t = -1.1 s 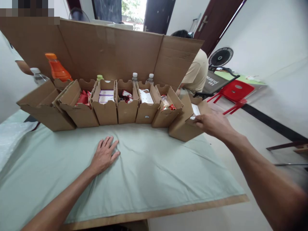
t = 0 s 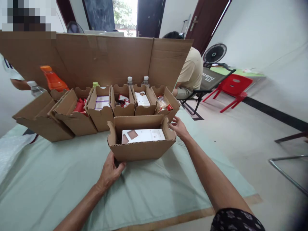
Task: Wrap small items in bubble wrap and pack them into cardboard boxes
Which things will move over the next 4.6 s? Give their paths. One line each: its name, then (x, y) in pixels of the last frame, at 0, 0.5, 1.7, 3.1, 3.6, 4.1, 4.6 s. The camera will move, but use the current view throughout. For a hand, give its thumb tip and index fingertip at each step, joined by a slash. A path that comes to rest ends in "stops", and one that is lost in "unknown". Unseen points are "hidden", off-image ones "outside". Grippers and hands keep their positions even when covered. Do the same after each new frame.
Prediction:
cardboard box with white carton: (141, 139) (143, 139) (143, 124) (120, 125) stops
bubble wrap sheet: (11, 154) (11, 154) (11, 154) outside outside outside (87, 180)
left hand: (124, 160)/(122, 150) (121, 159)/(119, 153) (126, 140)/(121, 126) outside outside outside (57, 207)/(61, 187)
right hand: (166, 124)/(170, 118) (169, 128)/(169, 125) (154, 137)/(156, 132) (144, 145)/(146, 141) (140, 147)/(142, 145) (116, 172)/(118, 159) (109, 184)/(110, 180)

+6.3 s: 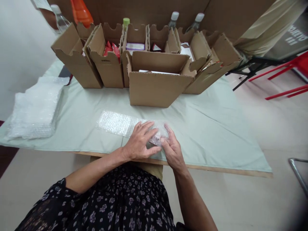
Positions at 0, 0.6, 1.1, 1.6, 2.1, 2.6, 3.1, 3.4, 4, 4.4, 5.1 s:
bubble wrap sheet: (132, 127) (139, 130) (152, 140) (142, 130) (142, 126) (142, 127) (145, 127) (142, 126) (142, 127) (143, 128) (147, 137)
left hand: (160, 149)/(159, 130) (152, 123)/(156, 125) (132, 128)/(135, 126) (111, 114)/(112, 112) (118, 114)/(119, 101) (134, 130)/(133, 116) (130, 124)/(129, 110) (134, 127)/(134, 116) (121, 134)/(123, 120) (127, 147)/(130, 130) (114, 126)/(114, 128)
right hand: (161, 136)/(163, 122) (169, 143)/(179, 125) (193, 129)/(193, 128) (181, 116)/(181, 116) (174, 116)/(176, 108) (148, 127)/(151, 114) (167, 123)/(172, 112) (145, 128)/(147, 116) (188, 147)/(182, 136) (179, 142)/(174, 142) (185, 142)/(185, 146)

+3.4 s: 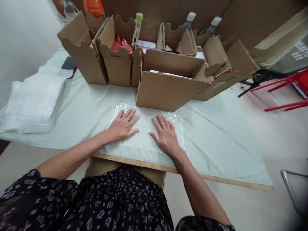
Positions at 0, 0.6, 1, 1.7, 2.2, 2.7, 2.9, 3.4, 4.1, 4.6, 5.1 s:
bubble wrap sheet: (146, 130) (147, 130) (148, 131) (153, 142) (153, 140) (151, 139) (152, 140) (130, 139) (121, 129) (119, 130) (120, 122)
left hand: (138, 130)/(139, 117) (125, 136)/(127, 121) (130, 150)/(134, 132) (119, 127)/(117, 129) (120, 124)/(119, 124) (119, 125)/(115, 115) (118, 125)/(115, 121) (110, 96)/(110, 98) (128, 128)/(130, 115) (105, 143)/(121, 137) (112, 146)/(117, 146)
right hand: (149, 131)/(151, 119) (192, 155)/(187, 144) (185, 150)/(180, 149) (192, 151)/(191, 154) (187, 147)/(187, 150) (184, 144)/(185, 141) (184, 144)/(185, 146) (151, 159)/(150, 140) (124, 155)/(121, 156) (125, 155)/(123, 155) (132, 152)/(134, 133)

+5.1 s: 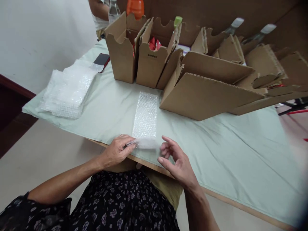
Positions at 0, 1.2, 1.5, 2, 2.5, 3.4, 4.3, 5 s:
bubble wrap sheet: (146, 122) (145, 120) (145, 120) (146, 121) (146, 126) (146, 126) (146, 153) (177, 155)
left hand: (135, 144)/(139, 145) (133, 136)/(136, 127) (137, 150)/(140, 142) (135, 134)/(138, 131) (136, 140)/(139, 136) (138, 128)/(139, 124) (150, 146)/(146, 129) (167, 150)/(179, 139)
right hand: (157, 155)/(159, 136) (151, 151)/(146, 142) (149, 147)/(142, 143) (149, 145)/(146, 139) (149, 145)/(146, 139) (149, 144)/(146, 136) (155, 145)/(153, 136) (189, 152)/(187, 151)

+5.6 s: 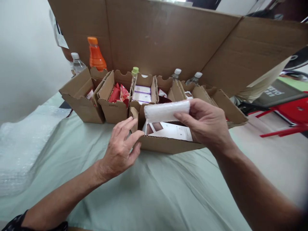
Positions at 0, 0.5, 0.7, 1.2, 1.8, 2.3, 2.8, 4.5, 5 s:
cardboard box with white carton: (174, 132) (166, 131) (166, 131) (166, 132) (166, 131) (165, 130) (167, 130) (187, 183) (184, 182)
bubble wrap sheet: (167, 111) (144, 114) (145, 117) (141, 120) (143, 127) (142, 129) (143, 126) (145, 181) (151, 186)
left hand: (136, 140)/(144, 134) (135, 139)/(145, 131) (135, 138)/(145, 130) (134, 137)/(146, 129) (133, 137)/(145, 128) (133, 137)/(145, 128) (135, 141)/(128, 120) (147, 224)/(141, 181) (149, 195)/(147, 169)
right hand: (175, 113)/(176, 110) (147, 114)/(146, 122) (149, 115)/(151, 122) (143, 115)/(135, 117) (149, 125)/(139, 129) (142, 126)/(140, 130) (221, 144)/(221, 138) (232, 206)/(209, 169) (230, 195)/(211, 167)

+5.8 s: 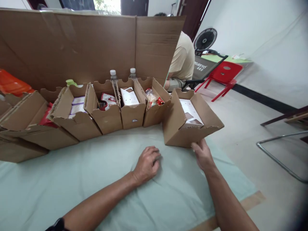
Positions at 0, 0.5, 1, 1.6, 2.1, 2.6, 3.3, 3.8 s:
cardboard box with white carton: (190, 120) (176, 100) (165, 98) stops
cardboard box with red and gold snack packets: (154, 101) (154, 101) (151, 101) (149, 124) (148, 150) (98, 134) (105, 125) (105, 125)
left hand: (157, 161)/(163, 156) (158, 163)/(164, 160) (155, 158)/(160, 153) (101, 189)/(95, 170) (138, 211)/(121, 175) (69, 161)/(65, 145) outside outside
right hand: (192, 139)/(190, 130) (177, 118)/(177, 113) (158, 111)/(156, 107) unknown

